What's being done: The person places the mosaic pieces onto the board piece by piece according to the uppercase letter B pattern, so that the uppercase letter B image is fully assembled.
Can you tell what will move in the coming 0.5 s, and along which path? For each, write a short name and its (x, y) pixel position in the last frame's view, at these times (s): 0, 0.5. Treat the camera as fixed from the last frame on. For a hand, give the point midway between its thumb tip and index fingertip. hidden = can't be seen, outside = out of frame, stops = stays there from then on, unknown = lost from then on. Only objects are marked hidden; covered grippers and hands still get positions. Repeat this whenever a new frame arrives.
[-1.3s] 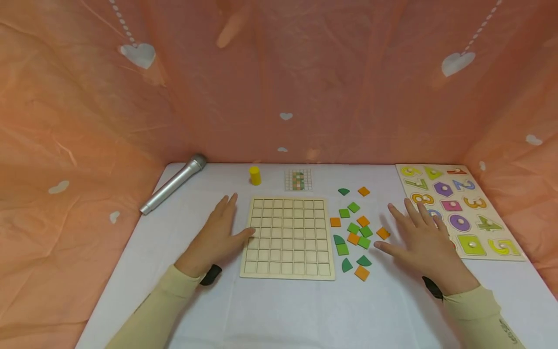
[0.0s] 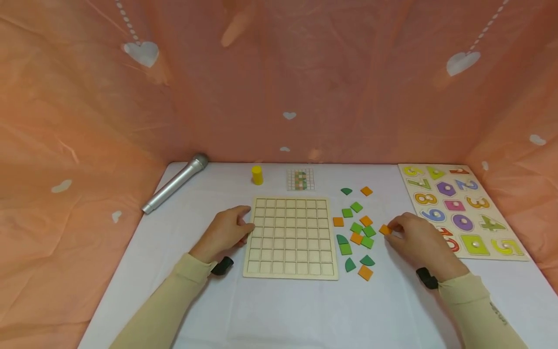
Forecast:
orange square tile: (385, 230) (369, 218)
right hand: (384, 235) (367, 221)

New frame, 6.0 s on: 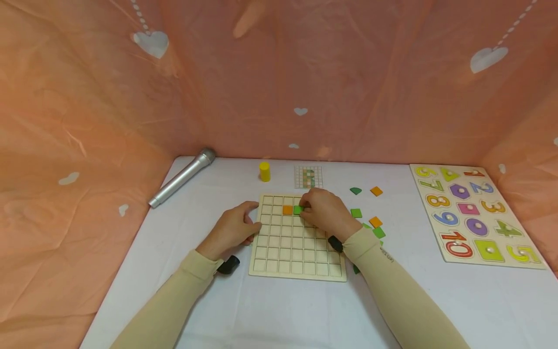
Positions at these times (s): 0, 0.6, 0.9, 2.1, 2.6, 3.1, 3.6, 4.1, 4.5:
dark green quarter-circle tile: (356, 191) (356, 191) (355, 191) (354, 190) (336, 201) (312, 207) stops
right hand: (298, 211) (301, 206) (323, 197) (352, 194) (333, 204) (308, 211) stops

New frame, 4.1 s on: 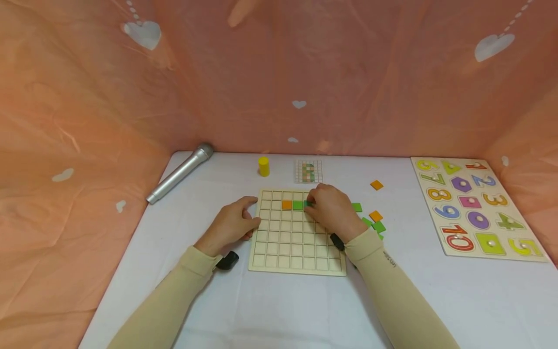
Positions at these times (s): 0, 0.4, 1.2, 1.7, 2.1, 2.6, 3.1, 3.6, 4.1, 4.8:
orange square tile: (376, 216) (376, 216) (376, 216) (376, 216) (377, 216) (378, 215) (374, 211) (325, 209) (308, 216) (307, 216)
right hand: (303, 207) (304, 208) (359, 207) (376, 213) (373, 216) (375, 216) (369, 214) (324, 212) (307, 217) (306, 217)

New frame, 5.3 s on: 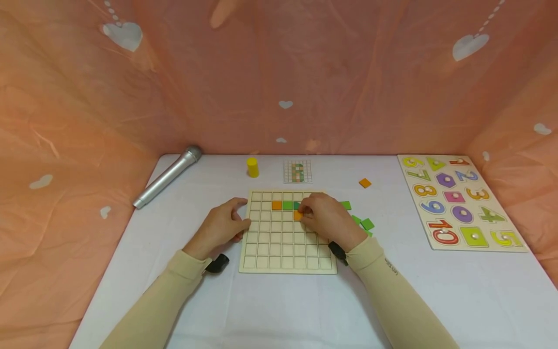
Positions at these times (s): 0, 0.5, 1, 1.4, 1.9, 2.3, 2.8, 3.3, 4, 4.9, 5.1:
dark green quarter-circle tile: (365, 254) (365, 254) (365, 254) (365, 254) (364, 252) (364, 250) (333, 232) (301, 224) stops
right hand: (297, 217) (306, 211) (340, 216) (360, 245) (365, 254) (359, 253) (328, 235) (296, 229) (294, 229) (298, 225) (309, 218)

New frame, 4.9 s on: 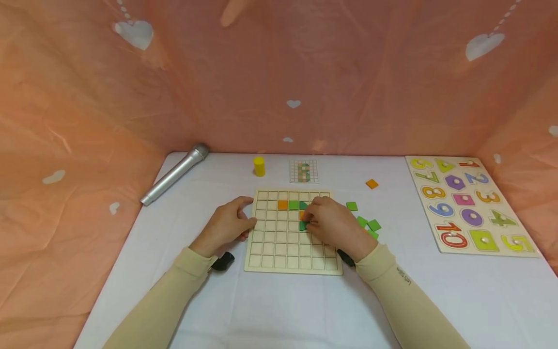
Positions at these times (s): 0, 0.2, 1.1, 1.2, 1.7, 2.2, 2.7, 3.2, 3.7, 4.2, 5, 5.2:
light green square tile: (352, 207) (352, 206) (351, 206) (351, 206) (352, 207) (350, 205) (314, 216) (293, 225) stops
right hand: (304, 225) (315, 218) (349, 206) (350, 207) (351, 209) (349, 208) (315, 217) (292, 228) (292, 228) (292, 228) (342, 215) (362, 218)

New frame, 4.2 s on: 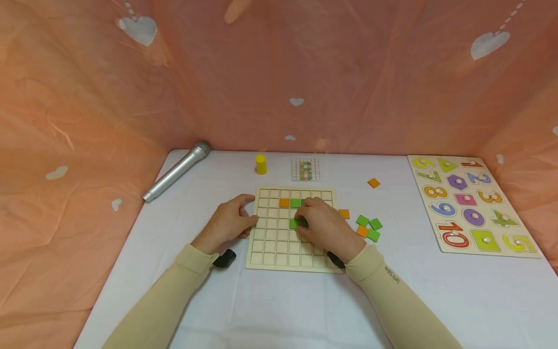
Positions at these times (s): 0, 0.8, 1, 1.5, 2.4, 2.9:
light green square tile: (376, 224) (376, 224) (376, 224) (376, 224) (380, 221) (349, 214)
right hand: (293, 226) (344, 214) (363, 217) (374, 223) (377, 223) (349, 216)

